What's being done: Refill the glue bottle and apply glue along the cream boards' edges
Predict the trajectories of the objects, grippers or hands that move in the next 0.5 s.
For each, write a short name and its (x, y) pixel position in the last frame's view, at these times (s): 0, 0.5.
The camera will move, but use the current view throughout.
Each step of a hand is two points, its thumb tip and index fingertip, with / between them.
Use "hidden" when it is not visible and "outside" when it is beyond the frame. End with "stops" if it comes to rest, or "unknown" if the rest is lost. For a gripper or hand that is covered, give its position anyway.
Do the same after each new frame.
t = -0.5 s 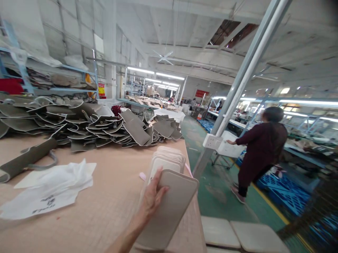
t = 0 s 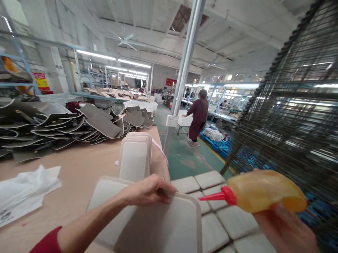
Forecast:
cream rounded board: (156, 226) outside
left hand: (171, 205)/(170, 209) outside

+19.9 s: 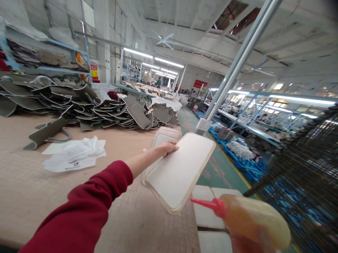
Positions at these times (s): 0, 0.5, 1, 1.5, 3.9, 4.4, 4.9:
yellow glue bottle with red nozzle: (252, 220) (249, 200) (239, 205) (229, 210) hidden (233, 219) (221, 216)
cream rounded board: (180, 171) (178, 174) (175, 176) (172, 180) (187, 194) (183, 182) (182, 174)
left hand: (180, 149)/(182, 147) (180, 152)/(182, 148) (182, 153)/(181, 149) (180, 155)/(181, 151) (188, 170)/(196, 161) (183, 160)/(190, 153) (181, 155)/(187, 148)
right hand: (258, 225)/(253, 206) (250, 203)/(260, 195) unknown

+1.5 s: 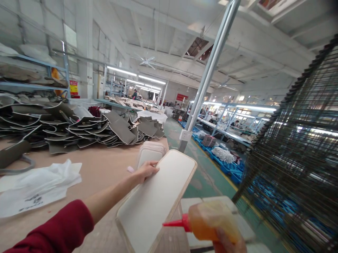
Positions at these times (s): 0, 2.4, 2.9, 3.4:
yellow glue bottle with red nozzle: (212, 221) hidden (218, 231) (208, 230)
cream rounded board: (157, 199) (173, 212) (169, 200) (168, 191)
left hand: (164, 170)/(165, 165) (172, 185)/(180, 174) (168, 175)/(174, 166) (166, 170)/(171, 162)

